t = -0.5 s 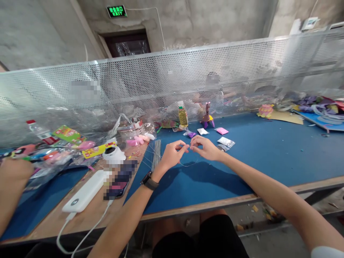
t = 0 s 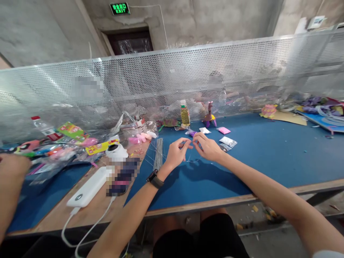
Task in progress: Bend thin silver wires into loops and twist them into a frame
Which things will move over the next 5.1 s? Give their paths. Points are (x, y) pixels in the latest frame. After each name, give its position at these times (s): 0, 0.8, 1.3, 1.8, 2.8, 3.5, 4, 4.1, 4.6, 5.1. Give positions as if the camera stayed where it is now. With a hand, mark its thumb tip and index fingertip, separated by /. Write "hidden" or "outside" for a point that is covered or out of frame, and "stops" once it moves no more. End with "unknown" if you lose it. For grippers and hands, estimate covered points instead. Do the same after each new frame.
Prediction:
left hand: (191, 141)/(191, 143) (191, 141)/(192, 143) (186, 146)/(188, 147) (189, 156)/(191, 156) (185, 140)/(188, 144) (194, 152)/(191, 150) (192, 150)/(189, 149) (192, 153)/(189, 149) (192, 160)/(192, 160) (190, 160)/(192, 161)
right hand: (195, 144)/(192, 143) (196, 144)/(194, 142) (197, 147)/(192, 148) (193, 157)/(191, 157) (193, 155)/(194, 156) (190, 155)/(196, 160) (192, 155)/(194, 156) (193, 156)/(195, 157) (194, 159)/(196, 159) (196, 160)/(194, 162)

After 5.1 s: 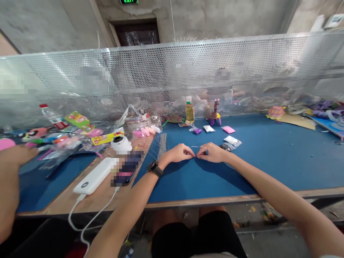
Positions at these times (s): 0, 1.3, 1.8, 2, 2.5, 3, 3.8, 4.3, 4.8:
left hand: (193, 157)/(194, 158) (186, 156)/(193, 157) (195, 156)/(193, 158) (196, 155)/(192, 157) (196, 155)/(192, 156) (194, 141)/(193, 144) (193, 145)/(192, 149) (193, 144)/(191, 148) (190, 139)/(186, 144)
right hand: (198, 157)/(196, 159) (198, 156)/(196, 158) (198, 155)/(197, 157) (197, 156)/(198, 157) (196, 155)/(198, 156) (200, 137)/(198, 142) (198, 142)/(197, 145) (198, 143)/(198, 144) (200, 135)/(209, 142)

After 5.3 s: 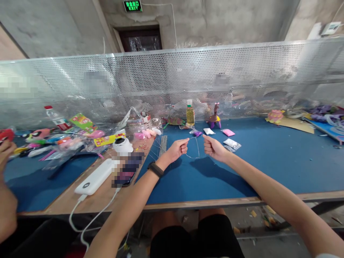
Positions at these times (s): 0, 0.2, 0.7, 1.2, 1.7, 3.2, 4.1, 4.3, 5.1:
left hand: (191, 140)/(184, 146) (198, 146)/(186, 148) (189, 137)/(185, 145) (185, 136)/(181, 144) (197, 146)/(191, 148) (193, 142)/(192, 146) (179, 141)/(175, 145) (168, 146)/(165, 148) (164, 131)/(165, 136)
right hand: (201, 135)/(211, 143) (201, 136)/(210, 144) (206, 134)/(214, 141) (205, 136)/(202, 141) (199, 138)/(207, 147) (200, 139)/(201, 149) (200, 141)/(201, 143) (200, 145)/(202, 147) (204, 142)/(204, 144)

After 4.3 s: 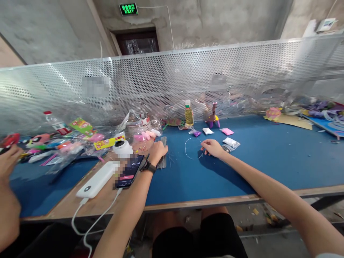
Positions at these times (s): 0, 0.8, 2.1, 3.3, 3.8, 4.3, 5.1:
silver wire loop: (194, 148) (197, 145) (194, 138) (199, 149) (200, 154) (198, 151) (191, 148)
straight silver wire: hidden (169, 152) (184, 155) (189, 165) (194, 169) (196, 161) (193, 153)
left hand: (168, 147)/(165, 149) (164, 132)/(165, 137) (192, 144)/(191, 150) (201, 148)/(196, 153) (204, 154)/(201, 154) (201, 148)/(198, 149) (196, 147)/(195, 145)
right hand: (200, 145)/(202, 147) (204, 141)/(204, 143) (202, 138)/(204, 141) (201, 136)/(200, 141) (200, 138)/(198, 143) (198, 141)/(199, 147) (197, 147)/(196, 149)

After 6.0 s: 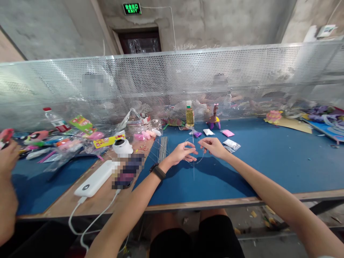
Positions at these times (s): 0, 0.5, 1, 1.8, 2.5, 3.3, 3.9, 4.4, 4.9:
silver wire loop: (193, 150) (195, 149) (196, 150) (197, 151) (198, 153) (184, 138) stops
straight silver wire: (193, 154) (194, 153) (195, 155) (196, 153) (195, 160) (185, 139) stops
left hand: (198, 148)/(194, 148) (198, 148)/(196, 147) (199, 148)/(197, 147) (201, 150)/(198, 148) (201, 151)/(198, 149) (187, 135)/(183, 134) stops
right hand: (199, 142)/(199, 146) (199, 138)/(198, 139) (200, 138)/(196, 136) (198, 136)/(196, 135) (201, 140)/(196, 141) (189, 151)/(189, 153) (190, 149)/(191, 152) (190, 150)/(191, 151) (190, 155)/(190, 153)

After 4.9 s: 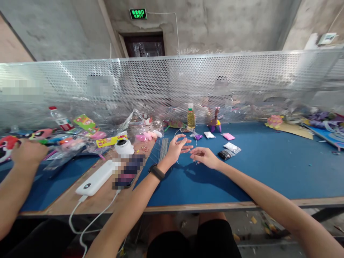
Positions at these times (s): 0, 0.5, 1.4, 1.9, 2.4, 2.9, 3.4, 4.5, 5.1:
silver wire loop: (186, 140) (186, 140) (187, 142) (188, 142) (190, 143) (189, 142) (198, 156) (198, 159) (200, 160)
straight silver wire: (186, 140) (186, 140) (188, 142) (188, 142) (189, 143) (190, 142) (196, 155) (198, 159) (198, 160)
left hand: (189, 138)/(185, 137) (188, 138)/(185, 136) (190, 138)/(187, 137) (190, 140)/(188, 139) (193, 141)/(190, 141) (193, 141)/(190, 139) (201, 154)/(199, 152) (201, 146)/(200, 149) (202, 146)/(200, 149)
right hand: (190, 157)/(190, 155) (191, 154)/(190, 155) (191, 156)/(190, 155) (190, 159)/(190, 157) (191, 157)/(191, 158) (202, 144)/(195, 141) (202, 141)/(199, 140) (201, 144)/(198, 144) (203, 142)/(201, 145)

